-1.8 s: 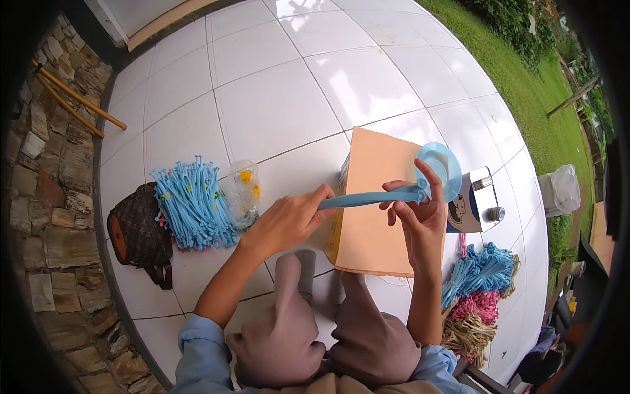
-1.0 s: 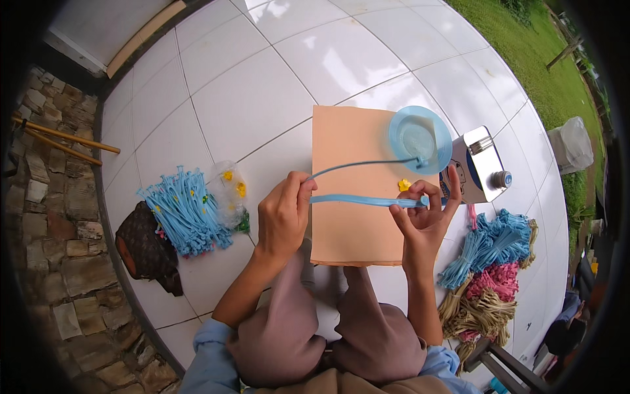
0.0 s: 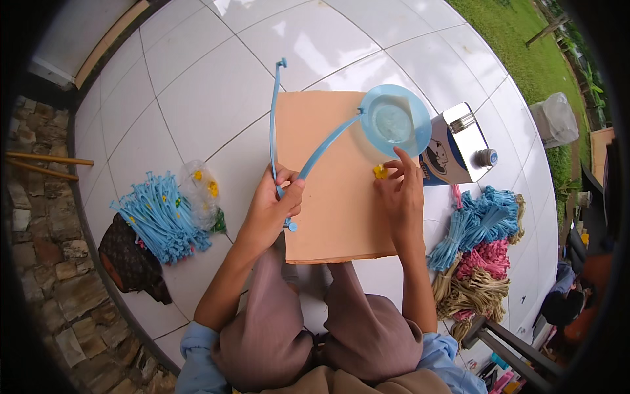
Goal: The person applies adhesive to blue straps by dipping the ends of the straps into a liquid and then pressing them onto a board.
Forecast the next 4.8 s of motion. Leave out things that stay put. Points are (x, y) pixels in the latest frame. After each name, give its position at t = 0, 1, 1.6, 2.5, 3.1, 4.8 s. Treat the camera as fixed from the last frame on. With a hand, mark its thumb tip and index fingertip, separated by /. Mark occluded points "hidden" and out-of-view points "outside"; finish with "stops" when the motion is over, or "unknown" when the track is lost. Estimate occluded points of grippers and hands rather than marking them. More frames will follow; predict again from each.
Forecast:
small yellow flower ornament: (379, 171) (319, 198) (297, 176) (306, 176) (297, 185) hidden
left hand: (302, 182)/(284, 184) (304, 186)/(285, 191) (298, 188)/(282, 197) (304, 193)/(293, 199) (303, 200)/(291, 197) (148, 222)/(133, 217)
right hand: (379, 184)/(398, 150) (333, 201)/(355, 167) (309, 177)/(344, 141) (314, 170)/(345, 145) (301, 164)/(332, 141) (164, 202)/(177, 178)

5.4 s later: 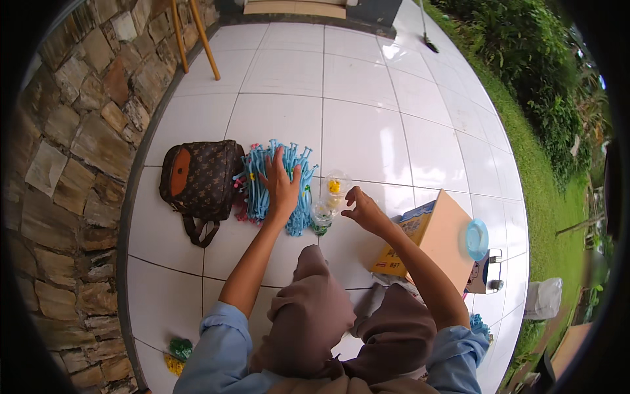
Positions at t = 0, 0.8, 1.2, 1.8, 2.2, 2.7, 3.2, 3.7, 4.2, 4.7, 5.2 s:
bundle of light blue straps: (443, 337) (443, 337) (443, 337) (443, 337) (445, 332) (442, 332) (444, 321) (431, 314) (434, 314) (436, 311) (447, 315)
left hand: (300, 167)/(282, 148) (461, 241)/(457, 238) (470, 305)/(466, 295) (458, 317)/(460, 311) (437, 328)/(440, 322) (441, 317)/(445, 308) (449, 312)/(455, 304) (431, 309)/(430, 302) (435, 307)/(426, 310) (439, 309)/(433, 314) (453, 317)/(447, 314)
right hand: (342, 210)/(351, 193) (468, 267)/(465, 274) (469, 315)/(474, 319) (461, 314)/(454, 319) (440, 336)/(447, 337) (444, 329)/(458, 330) (445, 319)/(454, 323) (426, 322)/(431, 322) (440, 319)/(439, 320) (448, 324)/(441, 325) (450, 323)/(450, 327)

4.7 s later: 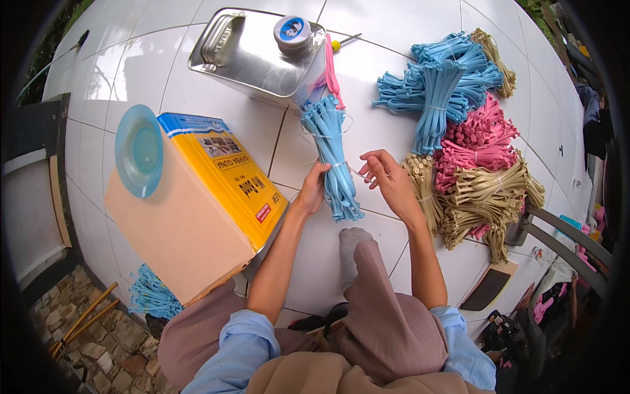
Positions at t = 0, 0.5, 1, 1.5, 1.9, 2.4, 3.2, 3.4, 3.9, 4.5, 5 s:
bundle of light blue straps: (333, 160) (345, 154) (340, 164) (327, 179) (331, 179) (329, 182) (341, 142) stops
left hand: (329, 159)/(344, 155) (349, 152)/(355, 134) (348, 166)/(350, 147) (325, 168)/(344, 166) (330, 169)/(336, 161) (336, 183)/(335, 164) (326, 155)/(318, 142) (334, 170)/(311, 148) (336, 170)/(325, 152) (330, 162)/(328, 149) (363, 163)/(366, 150)
right hand: (367, 158)/(367, 162) (359, 163)/(374, 158) (385, 180)/(380, 186) (423, 171)/(425, 161) (352, 182)/(353, 178) (379, 159)/(382, 144) (346, 167)/(371, 129) (357, 159)/(363, 130) (379, 137)/(380, 128) (479, 160)/(493, 156) (380, 158)/(386, 159)

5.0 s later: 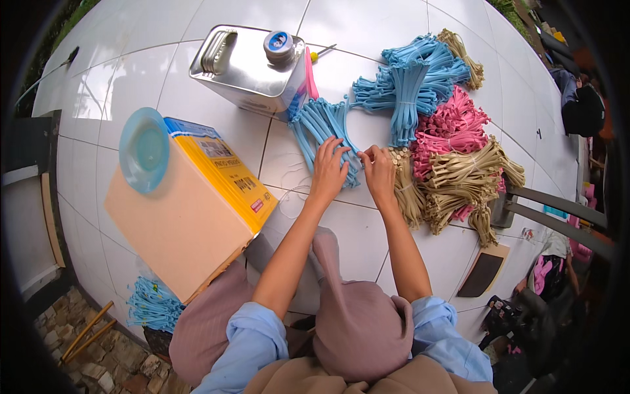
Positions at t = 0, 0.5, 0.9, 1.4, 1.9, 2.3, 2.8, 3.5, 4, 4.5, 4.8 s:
light blue sandal strap: hidden hidden (373, 133) (321, 148) (442, 83) (501, 117) (485, 86) (353, 102) (244, 117) (79, 277) (81, 285)
light blue sandal strap: hidden hidden hidden hidden hidden hidden hidden hidden (209, 131) (75, 284) (82, 291)
small handful of light blue straps: hidden hidden hidden hidden (280, 78) (314, 147) (274, 249) (316, 170) hidden hidden hidden
left hand: (347, 160)/(349, 148) (347, 167)/(346, 154) (362, 115)/(373, 142) (317, 141)/(270, 109) (309, 95)/(256, 63) (332, 168)/(249, 75) (303, 206)/(283, 148) (302, 102)/(321, 105) (232, 192)/(231, 114) (71, 300)/(80, 289) (98, 316)/(76, 286)
right hand: (362, 155)/(368, 156) (356, 156)/(365, 133) (376, 137)/(397, 91) (360, 33)/(365, 5) (510, 51)/(455, 22) (507, 55)/(427, 29) (477, 69)/(444, 60) (332, 115)/(331, 112) (254, 233)/(247, 120) (126, 312)/(121, 257) (112, 303)/(110, 274)

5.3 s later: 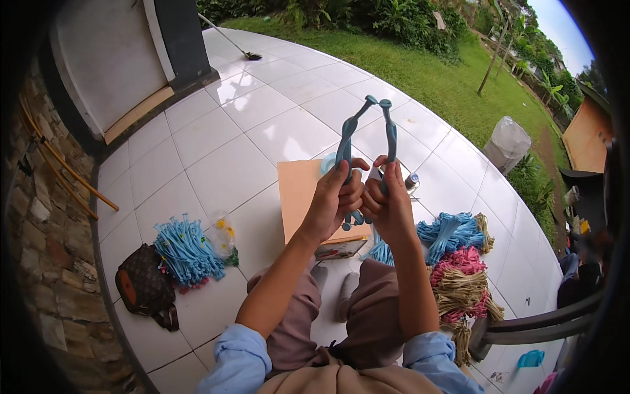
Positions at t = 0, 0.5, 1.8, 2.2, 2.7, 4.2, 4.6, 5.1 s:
light blue sandal strap: (390, 156) (388, 194) (388, 179) (391, 181) (454, 155) (380, 210) (367, 207) (366, 201)
light blue sandal strap: (345, 158) (348, 202) hidden hidden hidden hidden hidden hidden
left hand: (342, 157)/(362, 164) (360, 188)/(316, 145) (382, 181)/(375, 179) (389, 184)/(379, 187) (306, 161)/(300, 152) (349, 208)/(346, 191) (343, 211)/(350, 201) (332, 211)/(341, 202)
right hand: (394, 162)/(376, 166) (403, 204)/(395, 209) (432, 181)/(436, 168) (402, 188)/(388, 178) (448, 134)/(445, 142) (372, 213)/(367, 210) (361, 212)/(364, 214) (370, 208)/(371, 195)

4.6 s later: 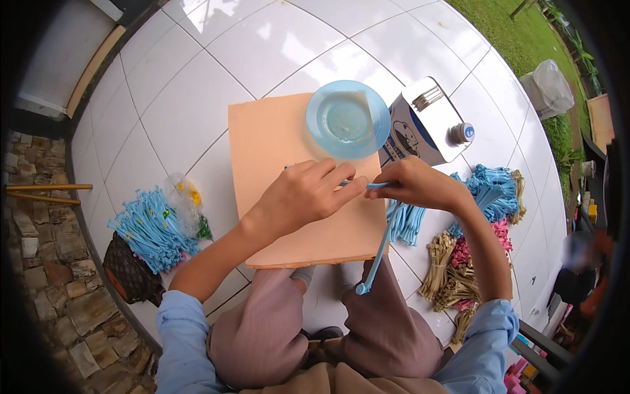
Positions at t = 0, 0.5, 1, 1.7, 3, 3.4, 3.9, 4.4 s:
light blue sandal strap: (386, 187) (385, 169) (379, 157) (378, 159) (362, 158) (367, 160) (363, 159) (369, 157)
left hand: (342, 196)/(356, 181) (324, 185)/(340, 171) (321, 175)/(331, 163) (314, 167)/(328, 162) (319, 186)/(344, 162) stops
right hand: (374, 195)/(379, 191) (390, 181)/(395, 156) (382, 168)/(396, 147) (374, 185)/(398, 163) (379, 185)/(372, 164) (364, 162)/(360, 138) (357, 162)/(355, 143) (371, 184)/(366, 165)

